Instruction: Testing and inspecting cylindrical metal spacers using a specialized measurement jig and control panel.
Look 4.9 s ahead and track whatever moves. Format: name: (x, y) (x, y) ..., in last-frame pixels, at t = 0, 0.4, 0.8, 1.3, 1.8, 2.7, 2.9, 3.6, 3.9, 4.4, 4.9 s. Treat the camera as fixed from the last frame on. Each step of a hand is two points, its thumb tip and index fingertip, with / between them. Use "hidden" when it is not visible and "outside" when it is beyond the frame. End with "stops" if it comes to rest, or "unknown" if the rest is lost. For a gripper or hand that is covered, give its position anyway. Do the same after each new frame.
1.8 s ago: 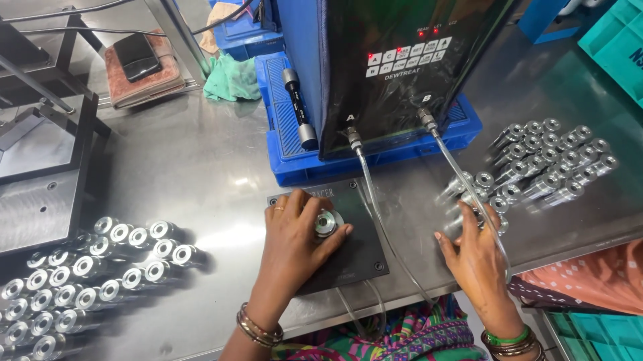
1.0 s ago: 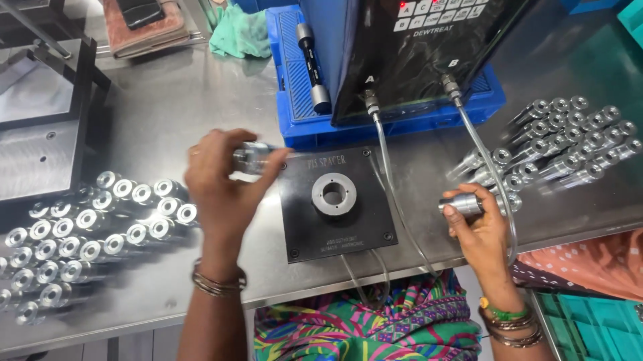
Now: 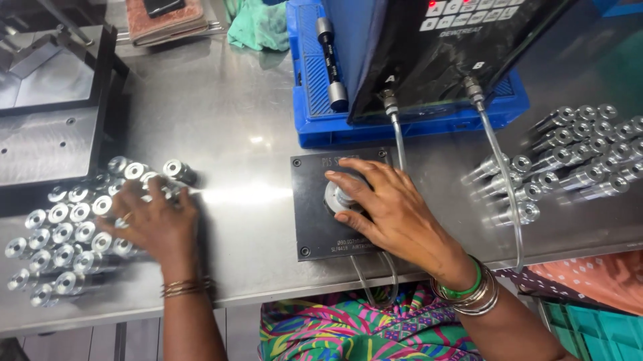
cylindrical metal spacer: (343, 196) (348, 194) (352, 188) (356, 184) (219, 198) (170, 230) stops
cylindrical metal spacer: hidden hidden (469, 190) (477, 183) (368, 178) (375, 186) (372, 186) (371, 183) (386, 183) (366, 169) (155, 193)
cylindrical metal spacer: hidden hidden hidden hidden hidden hidden hidden hidden hidden (482, 202) (363, 188)
left hand: (185, 192)/(165, 191) (221, 182)/(197, 171) (369, 198)/(356, 183) (380, 187)/(354, 176) (240, 189)/(221, 194) (385, 185)/(353, 161) (377, 190)/(358, 170) (381, 199)/(357, 170) (377, 209)/(381, 180) (381, 165)/(350, 157) (190, 200)/(180, 200)
right hand: (343, 211)/(339, 171) (461, 190)/(494, 158) (446, 195)/(463, 176) (441, 192)/(452, 155) (343, 194)/(342, 153) (441, 174)/(446, 150) (455, 208)/(476, 177) (467, 204)/(490, 178) (470, 202)/(497, 176) (458, 204)/(472, 184) (353, 200)/(350, 157)

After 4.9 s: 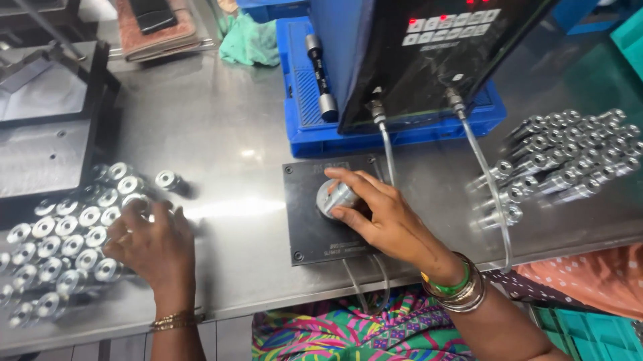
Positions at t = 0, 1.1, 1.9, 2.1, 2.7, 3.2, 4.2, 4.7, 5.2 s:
cylindrical metal spacer: (144, 212) (156, 218) stops
cylindrical metal spacer: (342, 197) (346, 192) (350, 195) (342, 173) (164, 215) (176, 218) stops
cylindrical metal spacer: (507, 215) (507, 215) (524, 184) (403, 189) (331, 197) (328, 203) (350, 203) (345, 200) (301, 173)
cylindrical metal spacer: hidden hidden hidden (492, 190) (492, 190) (492, 190) (502, 199) (536, 185) (358, 196)
left hand: (178, 217)/(168, 218) (360, 198)/(342, 184) (363, 200)/(341, 189) (360, 170)/(336, 163) (190, 215)/(184, 216) (297, 184)/(284, 177) (341, 218)/(355, 207) (358, 212)/(343, 194) (339, 169)/(307, 165)
right hand: (336, 210)/(332, 169) (518, 218)/(538, 202) (513, 185)/(523, 154) (395, 200)/(398, 158) (330, 216)/(313, 179) (328, 217)/(313, 184) (480, 206)/(496, 183) (514, 189)/(535, 169) (350, 212)/(350, 172)

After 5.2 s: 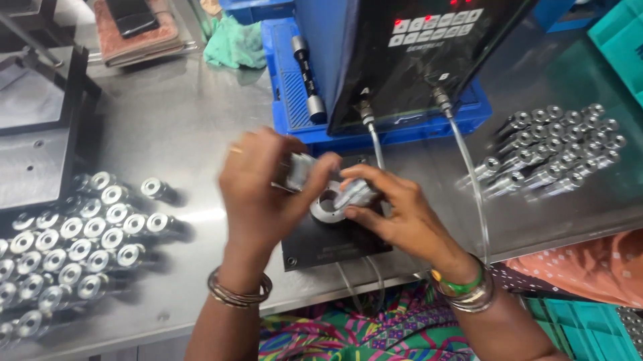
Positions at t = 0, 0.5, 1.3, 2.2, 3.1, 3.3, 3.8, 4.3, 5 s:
cylindrical metal spacer: (297, 171) (180, 208) (186, 198) stops
cylindrical metal spacer: (355, 195) (328, 204) (337, 186) (337, 186) (345, 194) (342, 191) (316, 177) (339, 189) (339, 189)
cylindrical metal spacer: (506, 185) (506, 185) (506, 185) (506, 185) (506, 185) (512, 187) (512, 193) (498, 196) (515, 194)
left hand: (336, 167)/(303, 164) (220, 209)/(200, 210) (324, 183)/(315, 173) (321, 182)/(311, 171) (352, 203)/(351, 185) (356, 205)/(349, 179) (352, 175)/(326, 166) (357, 186)/(335, 180) (357, 192)/(335, 182)
right hand: (347, 211)/(347, 171) (325, 224)/(308, 183) (533, 334)/(535, 328) (536, 280)/(527, 274) (483, 193)/(504, 171) (485, 199)/(502, 180) (492, 198)/(502, 182) (487, 199)/(499, 183) (487, 199)/(503, 178)

